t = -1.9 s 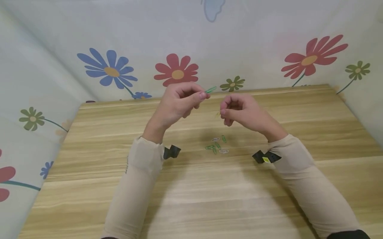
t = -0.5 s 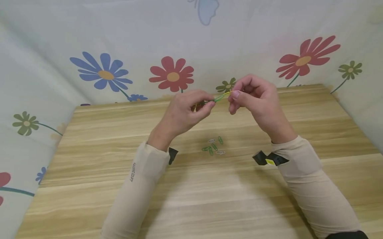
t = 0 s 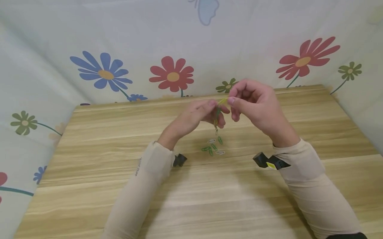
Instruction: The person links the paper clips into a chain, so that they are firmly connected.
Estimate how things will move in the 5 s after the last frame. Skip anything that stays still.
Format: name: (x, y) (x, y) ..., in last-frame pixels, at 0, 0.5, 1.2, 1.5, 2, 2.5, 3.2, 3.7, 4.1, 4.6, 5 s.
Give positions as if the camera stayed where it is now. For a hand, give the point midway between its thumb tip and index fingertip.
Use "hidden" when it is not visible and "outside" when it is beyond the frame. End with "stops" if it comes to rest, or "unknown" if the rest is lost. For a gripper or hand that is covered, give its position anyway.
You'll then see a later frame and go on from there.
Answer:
paper clip chain: (217, 118) (209, 113) (182, 123) (183, 123) (181, 122) (219, 100) (220, 103) (210, 122) (217, 123) (190, 129) (181, 129)
yellow paper clip: (223, 102) (220, 100) (199, 82) (199, 83) (200, 84) (222, 98) (222, 102) (224, 105) (217, 114) hidden hidden
green paper clip: (220, 140) (220, 140) (218, 134) (218, 132) (217, 128) (224, 104) (230, 100) (231, 99) (224, 106) (202, 92) (194, 87)
left hand: (217, 109) (209, 109) (193, 94) (192, 94) (195, 95) (211, 106) (213, 109) (214, 108) (217, 116) (195, 103) (190, 98)
right hand: (225, 101) (222, 103) (208, 136) (213, 136) (216, 127) (226, 103) (232, 99) (234, 99) (227, 106) (211, 120) (211, 146)

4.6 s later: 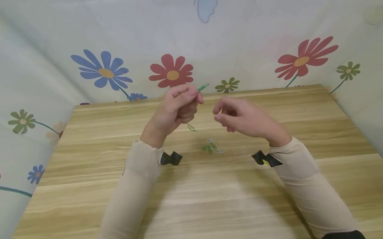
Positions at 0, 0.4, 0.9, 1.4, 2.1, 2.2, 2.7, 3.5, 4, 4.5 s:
paper clip chain: (190, 125) (182, 125) (178, 125) (179, 126) (183, 125) (183, 125) (188, 128) (199, 132) (209, 125) (184, 128)
green paper clip: (203, 87) (195, 82) (198, 83) (198, 85) (209, 92) (211, 93) (216, 99) (217, 101) hidden hidden
green paper clip: (213, 146) hidden hidden hidden (220, 106) (221, 105) (221, 98) (221, 97) (222, 97) (211, 91)
left hand: (195, 100) (190, 94) (191, 96) (192, 98) (201, 103) (203, 103) (209, 107) (207, 111) (214, 113) (204, 103)
right hand: (211, 118) (211, 145) (216, 146) (217, 141) (216, 108) (218, 105) (220, 100) (220, 98) (220, 100) (211, 103)

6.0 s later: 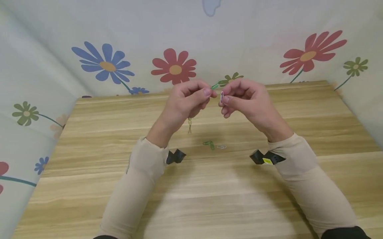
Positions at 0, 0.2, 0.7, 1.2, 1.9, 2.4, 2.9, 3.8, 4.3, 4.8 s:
paper clip chain: (190, 122) (187, 127) (184, 129) (193, 128) (202, 130) (214, 120) (204, 126) (186, 122) (185, 109) (185, 110)
green paper clip: (215, 86) (217, 88) (219, 92) (220, 100) (226, 102) (228, 105) hidden hidden hidden hidden
white paper clip: (222, 98) (227, 96) (224, 91) (221, 93) (230, 93) (232, 95) (225, 96) (203, 78) (195, 70) (196, 70)
left hand: (206, 96) (210, 98) (211, 101) (209, 108) (213, 112) (221, 111) (214, 108) (194, 91) (188, 84) (189, 84)
right hand: (218, 100) (223, 99) (223, 93) (222, 93) (227, 88) (229, 89) (225, 90) (203, 143) (205, 145) (206, 149)

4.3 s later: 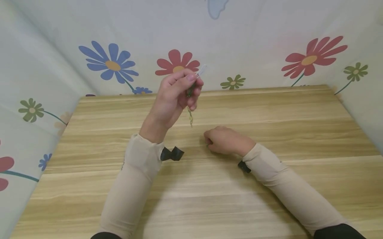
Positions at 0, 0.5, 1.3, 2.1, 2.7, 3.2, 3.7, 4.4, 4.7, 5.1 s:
paper clip chain: (190, 108) (190, 109) (194, 113) (194, 130) (193, 125) (215, 126) (186, 129) (172, 121) (182, 125) (178, 121)
white paper clip: (202, 70) (203, 70) (205, 72) (228, 96) (225, 95) (227, 109) hidden hidden hidden hidden
green paper clip: hidden hidden (221, 108) (236, 89) (237, 97) (237, 105) (225, 97) (202, 79) (209, 83) (212, 84)
left hand: (193, 84) (194, 84) (196, 85) (217, 104) (212, 100) (223, 108) (212, 105) (192, 91) (198, 93) (199, 94)
right hand: (207, 145) (208, 149) (218, 111) (233, 90) (237, 94) (236, 99) (224, 101) (215, 158) (218, 158) (214, 156)

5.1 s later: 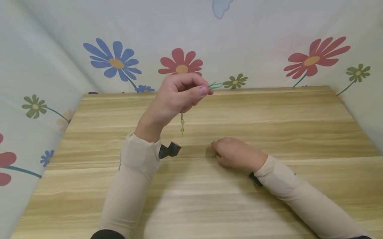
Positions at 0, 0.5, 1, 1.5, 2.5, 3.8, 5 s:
paper clip chain: (182, 121) (183, 123) (188, 129) (197, 132) (221, 129) (193, 127) (202, 130)
green paper clip: (215, 86) (220, 89) (223, 99) (227, 110) hidden hidden hidden
green paper clip: (214, 155) (216, 140) (232, 110) (238, 109) (245, 104) (229, 93) (249, 94)
white paper clip: (225, 146) (225, 146) (225, 146) (225, 146) (225, 146) hidden (259, 90)
left hand: (203, 95) (207, 96) (212, 105) (218, 112) (229, 114) (212, 100) (224, 108)
right hand: (216, 155) (216, 140) (230, 110) (238, 108) (245, 103) (223, 152) (260, 91)

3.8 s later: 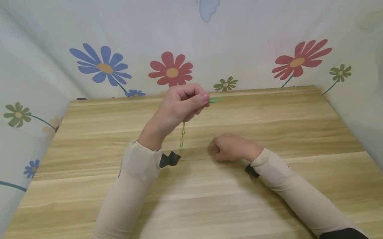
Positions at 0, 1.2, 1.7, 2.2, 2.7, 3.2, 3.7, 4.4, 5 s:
paper clip chain: (183, 131) (193, 134) (270, 82) (264, 82) (248, 105) (202, 117) (204, 120) (208, 122) (201, 120)
green paper clip: (215, 100) (231, 102) hidden hidden hidden hidden hidden hidden hidden
white paper clip: hidden (247, 94) (342, 43) (346, 44) (273, 68) (209, 89) (211, 83) (207, 89) (213, 88)
left hand: (201, 105) (214, 112) (212, 117) (204, 104) (193, 100) (195, 92) (196, 87) (198, 90) (200, 94)
right hand: (215, 154) (248, 94) (333, 49) (337, 47) (284, 56) (205, 86) (210, 80) (208, 91) (214, 88)

